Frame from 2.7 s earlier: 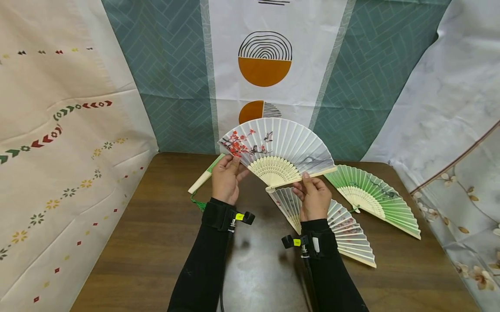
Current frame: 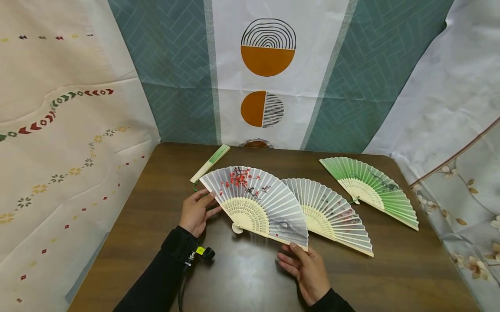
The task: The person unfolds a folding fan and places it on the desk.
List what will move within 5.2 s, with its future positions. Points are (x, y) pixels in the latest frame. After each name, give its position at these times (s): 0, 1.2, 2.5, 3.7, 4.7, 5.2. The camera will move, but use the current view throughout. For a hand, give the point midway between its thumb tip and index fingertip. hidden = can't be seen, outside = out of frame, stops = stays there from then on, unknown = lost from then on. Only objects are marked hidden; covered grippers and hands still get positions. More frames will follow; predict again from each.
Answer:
white folding fan with red blossoms: (254, 202) (245, 231) (249, 234) stops
green folding fan with tassel: (210, 164) (210, 164) (210, 164) (211, 163) (212, 154) (263, 163)
left hand: (211, 191) (202, 216) (199, 213) (205, 170) (207, 164) (258, 176)
right hand: (288, 243) (276, 274) (301, 273) (268, 190) (262, 189) (268, 171)

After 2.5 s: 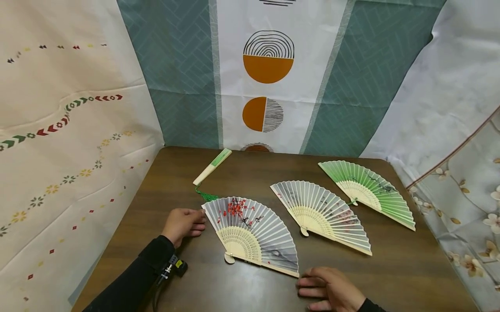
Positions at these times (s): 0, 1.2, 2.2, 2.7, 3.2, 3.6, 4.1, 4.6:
green folding fan with tassel: (212, 166) (213, 166) (215, 157) (265, 165) (271, 173) (270, 177) (271, 173) (272, 170)
left hand: (202, 214) (207, 174) (210, 166) (259, 177) (268, 177) (268, 175) (263, 175) (261, 174)
right hand: (301, 271) (269, 191) (263, 190) (269, 172) (271, 175) (269, 177) (273, 178) (278, 176)

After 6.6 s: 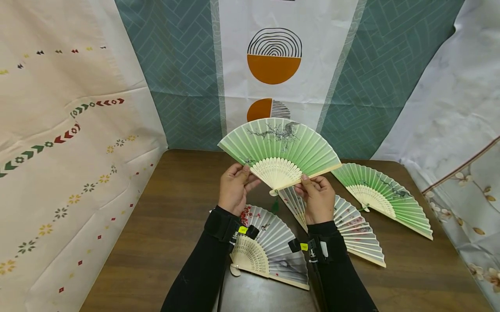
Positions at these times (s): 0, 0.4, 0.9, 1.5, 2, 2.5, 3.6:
green folding fan with tassel: (278, 154) (277, 149) (276, 144) (260, 147) (206, 164) (199, 173) hidden
left hand: (247, 167) (245, 165) (242, 166) (227, 171) (181, 189) (172, 195) unknown
right hand: (302, 176) (304, 176) (305, 176) (288, 174) (236, 176) (223, 178) unknown

